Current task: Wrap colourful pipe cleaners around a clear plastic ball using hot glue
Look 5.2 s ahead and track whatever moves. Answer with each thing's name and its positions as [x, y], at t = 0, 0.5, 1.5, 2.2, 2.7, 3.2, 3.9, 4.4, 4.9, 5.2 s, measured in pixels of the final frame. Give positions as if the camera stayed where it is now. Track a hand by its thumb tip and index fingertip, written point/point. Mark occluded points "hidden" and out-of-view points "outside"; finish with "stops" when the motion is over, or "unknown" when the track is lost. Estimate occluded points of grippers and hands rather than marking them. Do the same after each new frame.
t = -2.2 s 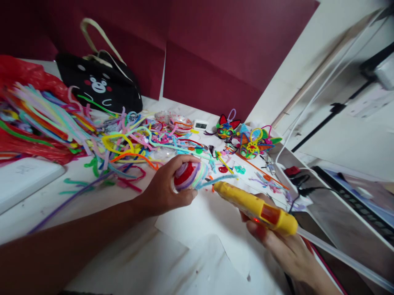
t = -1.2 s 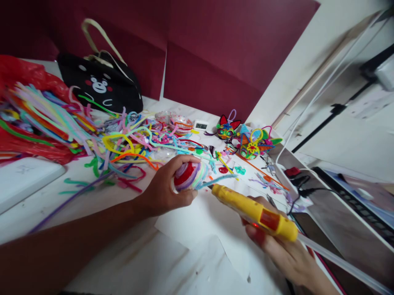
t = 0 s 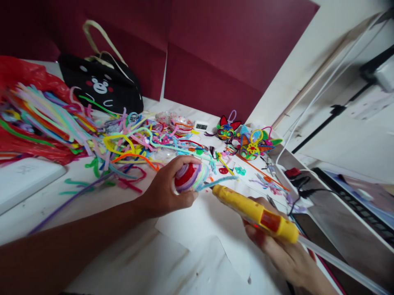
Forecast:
plastic ball wrapped in colourful pipe cleaners: [191, 177] [191, 178] [189, 171] [195, 178] [197, 185] [199, 188] [203, 196] [208, 213] [213, 190] [208, 193]
yellow hot glue gun: [256, 214] [258, 211] [262, 198] [220, 208] [228, 217] stops
left hand: [193, 192]/[199, 165] [194, 192]/[200, 165] [193, 186]/[196, 161] [199, 193]/[201, 167] [196, 199]/[204, 173] [198, 204]/[208, 177] [196, 214]/[217, 187] [195, 232]/[226, 199] [205, 214]/[216, 175] [208, 214]/[216, 179]
right hand: [248, 225]/[245, 225] [249, 221]/[248, 224] [249, 208]/[247, 202] [227, 211]/[227, 198] [232, 191]/[230, 189] [227, 185]/[230, 185] [226, 195]/[228, 192] [233, 211]/[224, 186] [222, 213]/[231, 183] [214, 215]/[226, 188]

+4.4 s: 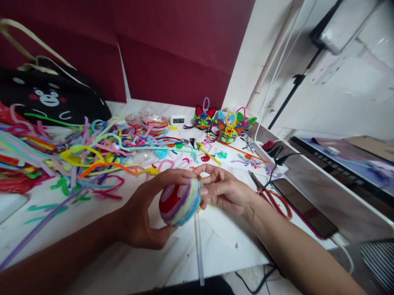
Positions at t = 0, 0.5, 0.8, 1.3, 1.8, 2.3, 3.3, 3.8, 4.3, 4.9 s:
plastic ball wrapped in colourful pipe cleaners: [180, 202] [185, 180] [181, 183] [181, 184] [180, 184] [177, 177] [169, 172] [164, 167] [159, 164] [174, 182]
yellow hot glue gun: [199, 200] [199, 200] [199, 200] [199, 200] [199, 200] [199, 200] [198, 189] [218, 180] [220, 156] [216, 166]
short orange pipe cleaner piece: hidden hidden hidden hidden hidden hidden hidden [172, 164] [187, 141] [177, 161]
left hand: [175, 222]/[191, 185] [182, 203]/[187, 165] [186, 203]/[188, 169] [185, 202]/[188, 172] [184, 201]/[187, 175] [184, 193]/[182, 165] [173, 173]/[171, 157] [172, 176]/[169, 155] [156, 161]/[161, 149] [177, 202]/[186, 165]
right hand: [200, 193]/[196, 174] [191, 198]/[202, 169] [184, 202]/[198, 175] [184, 202]/[199, 174] [185, 202]/[198, 175] [202, 187]/[199, 180] [213, 197]/[206, 185] [221, 205]/[215, 186] [220, 170]/[220, 165] [219, 180]/[214, 178]

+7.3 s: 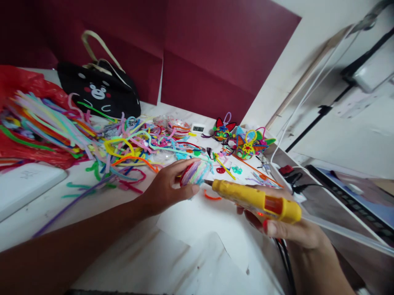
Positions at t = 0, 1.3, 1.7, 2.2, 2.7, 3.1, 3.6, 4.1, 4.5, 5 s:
plastic ball wrapped in colourful pipe cleaners: [195, 175] [196, 175] [196, 175] [195, 175] [193, 176] [189, 170] [189, 171] [195, 181] [200, 187] [201, 189]
yellow hot glue gun: [257, 201] [256, 201] [255, 202] [255, 203] [252, 206] [236, 199] [229, 204] [232, 191] stops
left hand: [201, 186]/[201, 161] [202, 188]/[201, 162] [202, 188]/[201, 162] [201, 187]/[200, 164] [200, 186]/[200, 165] [195, 178]/[193, 159] [196, 180]/[193, 160] [199, 194]/[202, 168] [198, 199]/[206, 171] [200, 204]/[207, 173]
right hand: [266, 231]/[251, 216] [263, 231]/[250, 216] [262, 232]/[255, 221] [260, 234]/[253, 219] [252, 233]/[249, 218] [232, 219]/[238, 204] [236, 214]/[236, 203] [213, 203]/[211, 198] [206, 203]/[210, 205] [208, 207]/[214, 211]

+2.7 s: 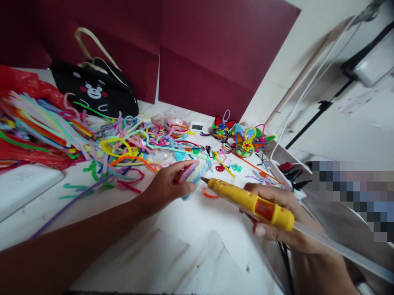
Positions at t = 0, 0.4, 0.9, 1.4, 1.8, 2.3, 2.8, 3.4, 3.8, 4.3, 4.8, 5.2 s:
plastic ball wrapped in colourful pipe cleaners: [191, 175] [187, 169] [187, 170] [193, 180] [198, 186] [199, 188] [200, 187] [205, 186] [210, 182] [209, 185] [206, 188] [204, 182]
yellow hot glue gun: [251, 204] [235, 197] [229, 202] [231, 189] stops
left hand: [198, 185]/[198, 164] [193, 177]/[191, 158] [194, 179]/[191, 158] [197, 193]/[200, 166] [196, 198]/[204, 170] [198, 203]/[206, 171] [198, 201]/[205, 171] [201, 208]/[213, 169] [202, 210]/[206, 164] [203, 210]/[211, 168] [201, 213]/[210, 171] [204, 193]/[204, 166]
right hand: [250, 231]/[248, 216] [231, 218]/[236, 202] [235, 212]/[235, 201] [211, 202]/[210, 196] [204, 202]/[208, 203] [205, 206]/[212, 209] [207, 204]/[210, 205] [209, 208]/[215, 216] [214, 207]/[221, 219] [216, 213]/[217, 226] [210, 211]/[213, 222] [226, 189]/[215, 196]

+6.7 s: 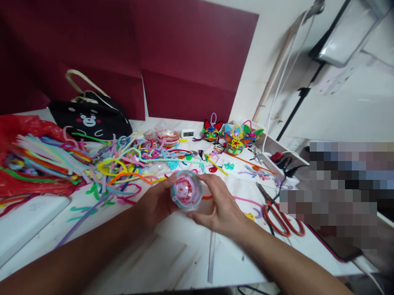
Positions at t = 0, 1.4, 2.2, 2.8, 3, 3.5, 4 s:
plastic ball wrapped in colourful pipe cleaners: [186, 190] [192, 188] [188, 190] [192, 195] [196, 191] [193, 189] [199, 191]
left hand: [180, 178]/[187, 176] [197, 214]/[188, 169] [192, 205]/[187, 168] [194, 211]/[191, 169] [187, 187]/[187, 167] [183, 178]/[186, 184] [187, 184]/[192, 189]
right hand: [189, 215]/[196, 178] [194, 205]/[199, 173] [198, 211]/[198, 172] [198, 214]/[193, 182] [201, 209]/[198, 178] [195, 210]/[201, 173] [193, 210]/[197, 172]

